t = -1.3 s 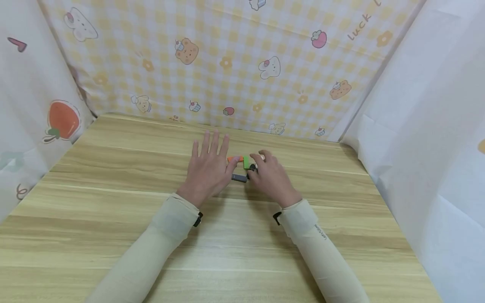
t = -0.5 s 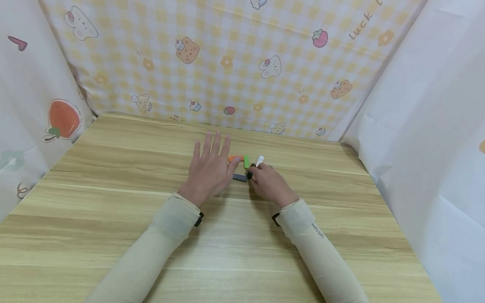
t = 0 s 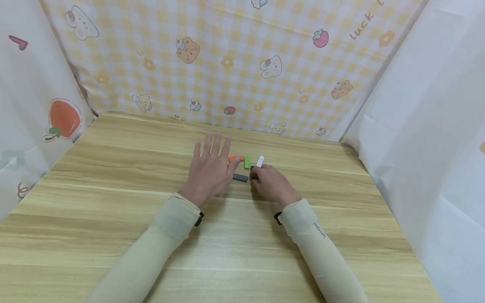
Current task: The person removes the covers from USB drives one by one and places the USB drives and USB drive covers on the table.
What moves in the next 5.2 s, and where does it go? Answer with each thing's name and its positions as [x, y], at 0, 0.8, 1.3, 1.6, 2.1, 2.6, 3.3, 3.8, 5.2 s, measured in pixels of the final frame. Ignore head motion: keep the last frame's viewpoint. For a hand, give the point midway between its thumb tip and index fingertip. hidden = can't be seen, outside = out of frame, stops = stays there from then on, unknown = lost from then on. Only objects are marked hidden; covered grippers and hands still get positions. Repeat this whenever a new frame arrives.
black USB drive: [252, 173] [256, 178] [260, 182] [261, 183] [263, 174] [259, 163] [251, 163] stops
black USB cover: hidden hidden hidden hidden hidden [250, 160] [240, 162] stops
right hand: [249, 180] [258, 184] [261, 186] [262, 187] [263, 178] [257, 166] [248, 164] stops

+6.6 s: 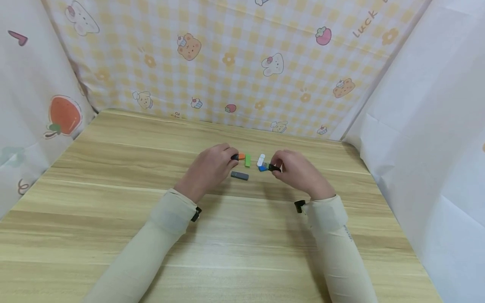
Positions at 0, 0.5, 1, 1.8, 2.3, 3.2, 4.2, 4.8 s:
black USB drive: [274, 167] [277, 190] [288, 212] [283, 215] stops
black USB cover: [235, 157] [235, 158] [235, 160] [238, 163] [258, 180] hidden [276, 209] [276, 209]
left hand: [235, 161] [233, 163] [234, 163] [236, 165] [255, 181] [274, 206] [274, 200] [248, 165]
right hand: [270, 170] [278, 196] [284, 209] [280, 212] [279, 191] [282, 178] [279, 170] [264, 159]

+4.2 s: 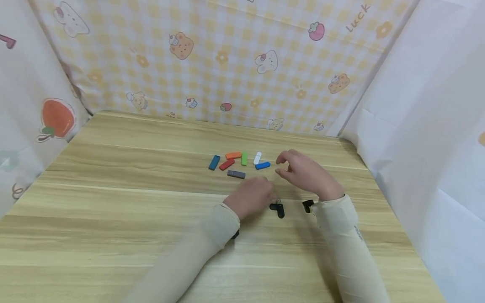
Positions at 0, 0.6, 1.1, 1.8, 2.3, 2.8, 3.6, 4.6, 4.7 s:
blue USB drive: [264, 165] [264, 165] [264, 165] [263, 167] [260, 170] [259, 163] [257, 159] [254, 153] [254, 153]
blue USB cover: [258, 167] [258, 167] [258, 167] [257, 168] [254, 169] [251, 162] [248, 158] [244, 151] [243, 151]
left hand: [270, 198] [243, 164] [230, 146] [228, 146] [229, 147] [232, 148] [243, 156] stops
right hand: [274, 168] [260, 157] [259, 159] [261, 170] [259, 171] [258, 165] [255, 162] [250, 156] [250, 156]

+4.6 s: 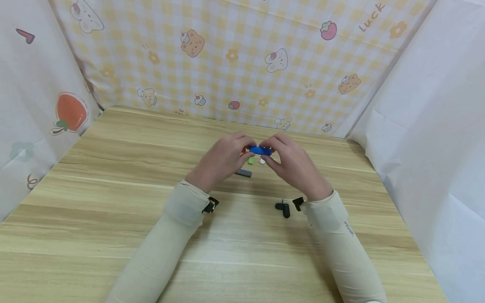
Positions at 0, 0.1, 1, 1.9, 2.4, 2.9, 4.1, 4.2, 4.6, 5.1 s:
blue USB drive: [264, 151] [264, 151] [264, 151] [263, 151] [263, 151] [275, 148] [272, 173] [271, 177] hidden hidden
blue USB cover: [253, 150] [253, 150] [252, 149] [252, 149] [252, 150] [234, 138] [245, 151] [246, 152] [247, 156] [247, 157]
left hand: [253, 152] [253, 151] [252, 151] [252, 151] [253, 152] [235, 142] [246, 155] [246, 155] [245, 160] [245, 161]
right hand: [258, 154] [258, 155] [259, 154] [259, 155] [260, 155] [272, 151] [269, 177] [268, 181] [266, 191] [263, 200]

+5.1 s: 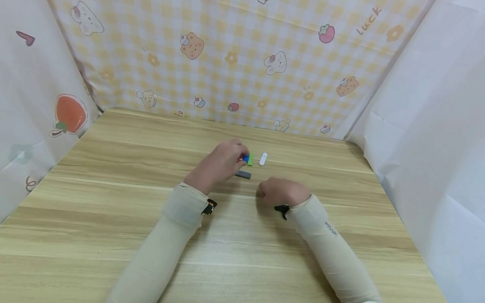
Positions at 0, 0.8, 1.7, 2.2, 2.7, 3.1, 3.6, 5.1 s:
blue USB cover: [246, 158] [252, 172] [258, 190] [262, 199] stops
left hand: [245, 162] [249, 176] [254, 190] [258, 201] [259, 202] [257, 199] [245, 170] [234, 175]
right hand: [262, 201] [267, 206] [275, 195] [276, 193] [277, 192] [276, 192] [274, 188] [273, 187]

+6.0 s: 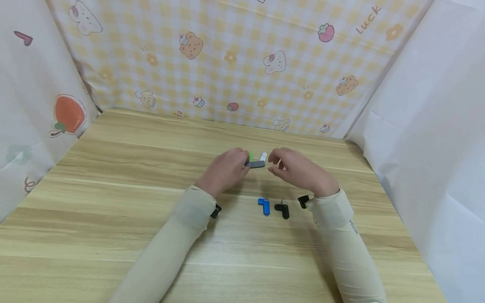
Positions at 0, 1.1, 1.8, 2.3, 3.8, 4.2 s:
gray USB drive: [256, 164] [260, 157] [261, 153] stops
left hand: [244, 168] [253, 160] [253, 155] stops
right hand: [266, 167] [259, 161] [259, 157] stops

